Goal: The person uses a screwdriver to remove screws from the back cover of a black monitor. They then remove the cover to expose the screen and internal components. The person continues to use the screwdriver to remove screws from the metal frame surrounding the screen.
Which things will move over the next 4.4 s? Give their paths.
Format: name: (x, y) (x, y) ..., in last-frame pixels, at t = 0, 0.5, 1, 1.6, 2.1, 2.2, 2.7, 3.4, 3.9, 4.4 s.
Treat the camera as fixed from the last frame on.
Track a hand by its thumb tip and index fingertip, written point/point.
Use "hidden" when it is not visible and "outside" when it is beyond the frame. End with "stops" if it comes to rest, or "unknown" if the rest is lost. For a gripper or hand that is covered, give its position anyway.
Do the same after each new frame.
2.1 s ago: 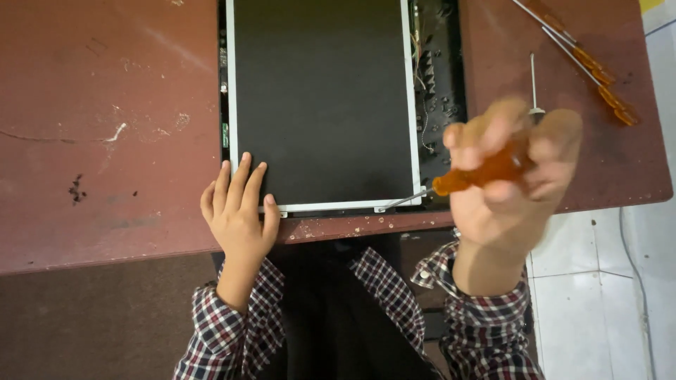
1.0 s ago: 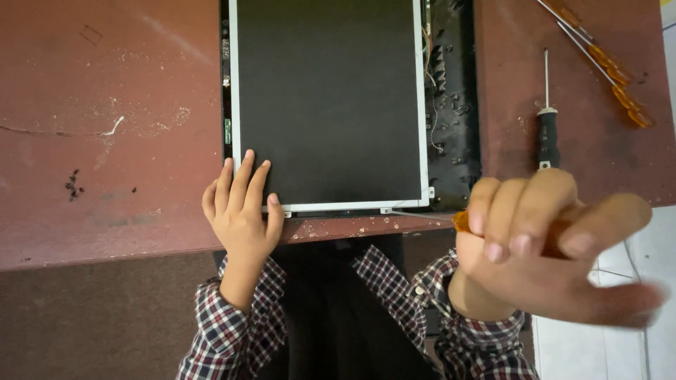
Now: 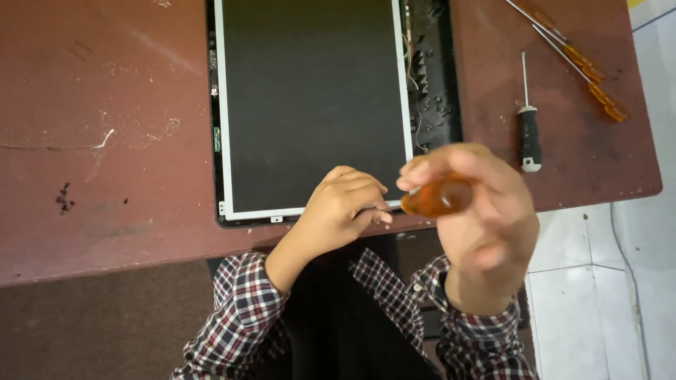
orange-handled screwdriver: (433, 198) (453, 215) (494, 196) (481, 205) (469, 203) (468, 204) (466, 220) (468, 218) (466, 228) (457, 235)
left hand: (392, 214)/(381, 216) (388, 203)/(386, 220) (315, 170)/(310, 157) (268, 173)/(261, 153) stops
right hand: (488, 255)/(457, 158) (432, 243)/(450, 136) (476, 188)/(528, 168) (501, 243)/(548, 194) (533, 215)/(509, 188) (532, 219)/(516, 193) (486, 279)/(524, 218) (461, 271)/(522, 203) (489, 251)/(507, 220) (496, 282)/(482, 237)

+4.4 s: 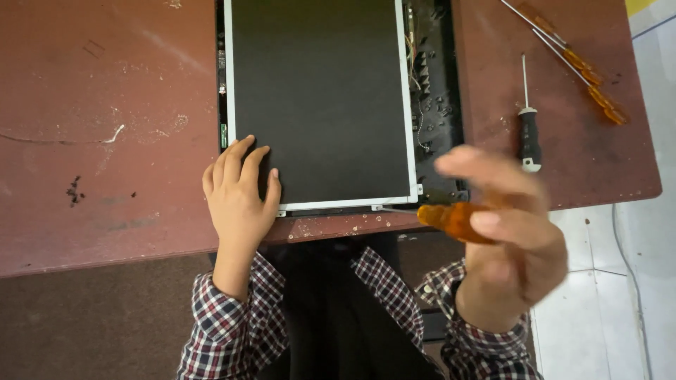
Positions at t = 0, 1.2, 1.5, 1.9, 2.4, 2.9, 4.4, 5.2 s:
orange-handled screwdriver: (454, 220) (527, 170) (536, 185) (448, 163) (402, 159) (418, 156) (491, 186) (374, 208)
black monitor with exposed screen: (338, 103) (338, 103) (338, 103) (338, 103) (338, 103) (338, 103) (365, 73) (294, 93)
small black screw: (377, 208) (383, 209) (374, 207) (250, 200) (117, 192) (134, 195) stops
left hand: (271, 169)/(266, 151) (375, 204)/(376, 211) (355, 199)/(367, 209) (166, 187)/(163, 191) (116, 195)/(115, 193) (63, 206)/(55, 194) (186, 236)/(183, 226) (298, 258)/(305, 237)
right hand: (491, 264)/(477, 220) (578, 161)/(628, 128) (601, 182)/(648, 159) (494, 150)/(518, 129) (435, 134)/(449, 119) (451, 136)/(473, 118) (478, 190)/(486, 201) (429, 213)/(430, 188)

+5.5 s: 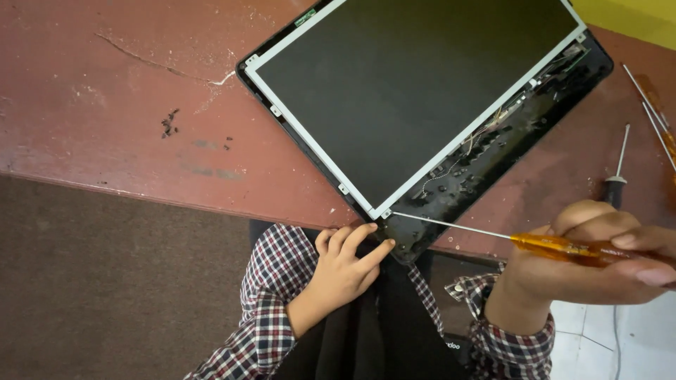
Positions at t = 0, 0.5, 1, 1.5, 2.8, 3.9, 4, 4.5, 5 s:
orange-handled screwdriver: (547, 246) (524, 224) (533, 231) (517, 251) (500, 258) (449, 216) (446, 222) (478, 206) (502, 197)
left hand: (372, 255)/(389, 243) (371, 253)/(393, 241) (384, 292)/(397, 285) (352, 303)/(366, 282) (384, 337)/(396, 330) (388, 213)/(404, 211) (381, 204)/(399, 219) (421, 221)/(392, 214) (371, 218)/(376, 204)
right hand: (655, 275)/(608, 245) (577, 235)/(560, 207) (555, 267)/(595, 212) (542, 290)/(521, 262) (551, 290)/(553, 261) (464, 243)/(514, 193) (459, 255)/(518, 198) (423, 219)/(431, 211) (433, 209)/(416, 210)

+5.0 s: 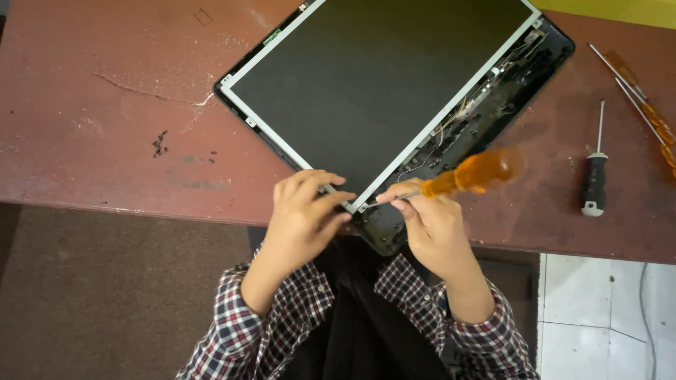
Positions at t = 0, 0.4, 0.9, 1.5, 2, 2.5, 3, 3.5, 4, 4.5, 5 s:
orange-handled screwdriver: (456, 179) (460, 207) (467, 204) (431, 190) (445, 199) (510, 257) (473, 209) (447, 186) (497, 127) (535, 84) (594, 98)
small black screw: (363, 208) hidden hidden hidden (364, 210) (278, 188) (204, 170) (213, 166) stops
left hand: (347, 215)/(349, 200) (360, 210)/(359, 207) (359, 206)/(360, 194) (369, 209)/(368, 203) (363, 216)/(361, 206) (339, 185)/(332, 191) (204, 172)/(198, 175) (176, 167)/(182, 164) (367, 270)/(386, 261) (356, 262)/(365, 249) (345, 237)/(347, 235)
right hand: (395, 197)/(380, 200) (398, 203)/(383, 209) (390, 203)/(394, 202) (385, 205)/(366, 199) (386, 206)/(377, 203) (410, 210)/(401, 218) (412, 178)/(413, 182) (403, 175)/(410, 173) (551, 76)/(550, 73) (559, 64)/(557, 64) (600, 66)/(577, 76)

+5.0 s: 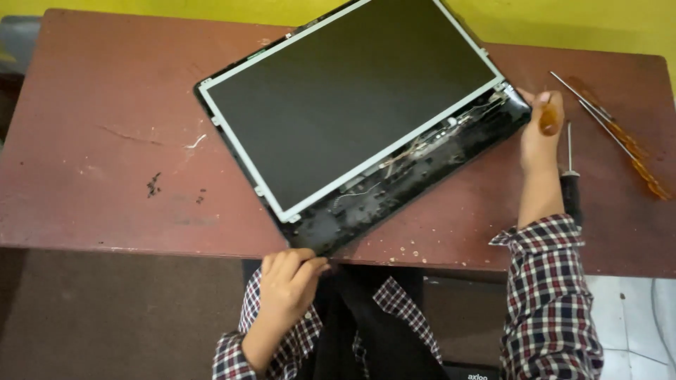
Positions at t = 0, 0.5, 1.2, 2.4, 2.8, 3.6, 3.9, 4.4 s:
orange-handled screwdriver: (548, 118) (529, 161) (504, 181) (449, 294) (437, 320) (484, 251) (474, 246) (477, 245)
black monitor with exposed screen: (361, 114) (365, 115) (366, 110) (370, 124) (366, 135) (372, 118) (362, 114) (357, 130)
left hand: (319, 262)/(321, 260) (274, 247)/(278, 257) (256, 223)/(256, 227) (273, 179)/(222, 146) (352, 248)/(308, 213) (274, 187)/(265, 138) (254, 170)/(251, 123) (257, 189)/(247, 154)
right hand: (547, 91)/(531, 100) (539, 148)/(537, 151) (511, 168)/(511, 166) (451, 280)/(445, 267) (411, 306)/(407, 308) (479, 238)/(473, 227) (484, 223)/(469, 229) (486, 226)/(474, 223)

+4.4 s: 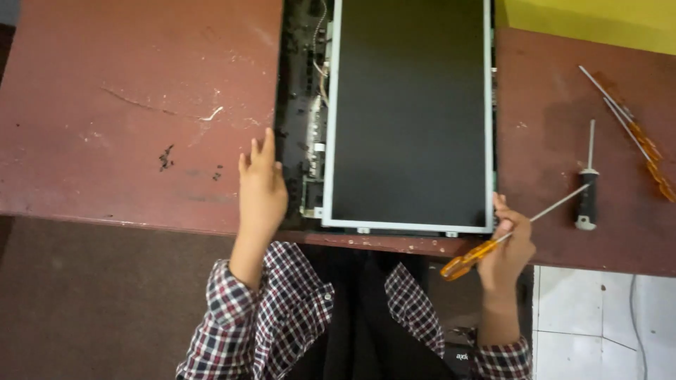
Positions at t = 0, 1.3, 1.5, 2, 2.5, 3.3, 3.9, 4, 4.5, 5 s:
orange-handled screwdriver: (500, 240) (430, 216) (426, 218) (391, 204) (345, 204) (381, 248) (367, 226) (375, 244) (377, 223) (381, 225)
black monitor with exposed screen: (389, 114) (379, 128) stops
left hand: (276, 168)/(269, 131) (289, 221)/(306, 205) (291, 215)/(306, 199) (336, 219)/(330, 223) (338, 228)/(322, 221) (334, 225)/(325, 225) (334, 229)/(328, 219) (335, 228)/(330, 216) (339, 224)/(325, 224) (328, 224)/(330, 224)
right hand: (512, 221)/(498, 217) (364, 204)/(372, 243) (361, 207)/(368, 242) (337, 214)/(324, 194) (321, 224)/(320, 222) (326, 242)/(325, 223) (328, 242)/(332, 219) (332, 239)/(334, 231) (337, 237)/(323, 226) (333, 230)/(313, 229)

